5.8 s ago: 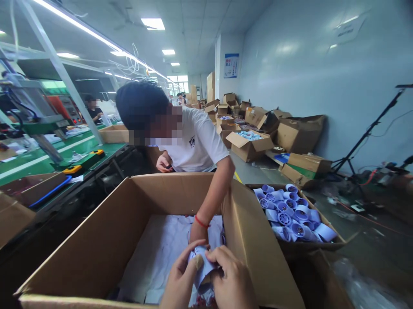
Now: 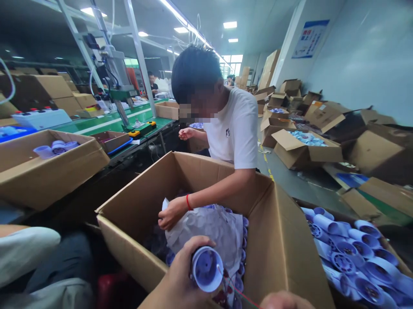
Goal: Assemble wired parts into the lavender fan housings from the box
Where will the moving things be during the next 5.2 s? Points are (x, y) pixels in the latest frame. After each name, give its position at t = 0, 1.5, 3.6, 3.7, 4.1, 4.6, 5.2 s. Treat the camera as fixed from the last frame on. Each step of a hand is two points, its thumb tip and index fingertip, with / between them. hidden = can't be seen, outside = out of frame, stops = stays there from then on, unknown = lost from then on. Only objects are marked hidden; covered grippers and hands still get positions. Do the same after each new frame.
lavender fan housing: (207, 268) (224, 283) (237, 280) (240, 286) (245, 292) (239, 289) (240, 290)
left hand: (213, 287)/(208, 244) outside/(232, 267) unknown
right hand: (213, 245)/(210, 236) (245, 300)/(234, 290) (259, 297)/(249, 288) (265, 302)/(252, 285) (277, 296)/(264, 265) (244, 281)/(238, 250) (235, 282)/(233, 247)

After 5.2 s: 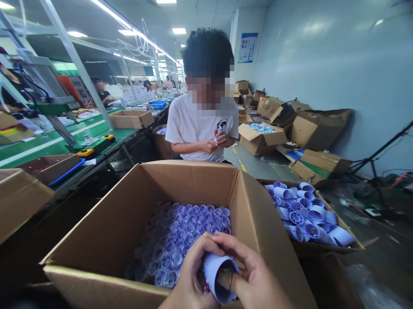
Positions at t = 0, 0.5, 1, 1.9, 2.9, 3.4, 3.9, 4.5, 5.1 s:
lavender fan housing: (220, 276) (213, 271) (219, 272) (222, 281) (292, 224) (308, 211) hidden hidden hidden
right hand: (216, 271)/(211, 241) (226, 272)/(201, 245) (230, 268)/(208, 242) (250, 273)/(237, 255) unknown

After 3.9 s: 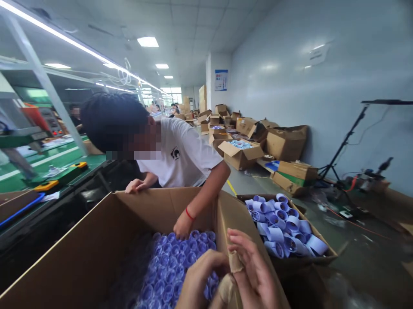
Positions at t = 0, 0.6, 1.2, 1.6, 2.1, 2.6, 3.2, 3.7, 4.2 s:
right hand: (232, 260)/(231, 239) (203, 282)/(198, 264) (189, 285)/(193, 304) (193, 283)/outside (193, 281)/(187, 293) (193, 265)/(204, 277) (192, 281)/(191, 255) (199, 288)/(188, 290) (197, 276)/(185, 270)

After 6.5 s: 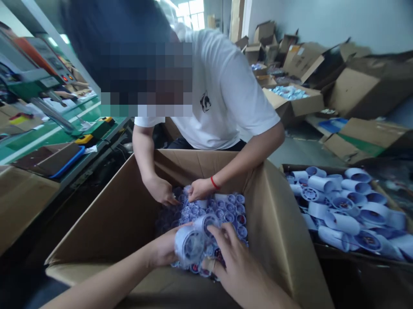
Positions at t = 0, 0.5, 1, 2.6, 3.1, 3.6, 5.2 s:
short lavender plastic fan piece: (194, 240) (201, 236) (198, 230) hidden hidden hidden hidden
bunch of clear plastic wrappers: (191, 249) (199, 248) (202, 239) (120, 213) (128, 210) (120, 237) (118, 219)
left hand: (200, 230)/(203, 230) (206, 237)/(208, 217) (202, 227)/(209, 222) (131, 197)/(122, 207) (127, 210)/(128, 215) (126, 232)/(135, 218) (104, 221)/(107, 221)
right hand: (212, 256)/(207, 230) (222, 228)/(211, 231) (217, 222)/(209, 228) (157, 233)/(159, 229) (209, 187)/(209, 181) (141, 220)/(139, 223) unknown

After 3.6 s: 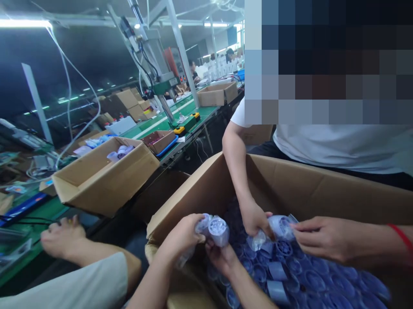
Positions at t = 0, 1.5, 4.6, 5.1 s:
bunch of clear plastic wrappers: (194, 239) (198, 220) (200, 247) (204, 246)
left hand: (200, 236)/(209, 223) (186, 215)/(190, 218) (208, 238)/(213, 221) (209, 226)/(214, 217)

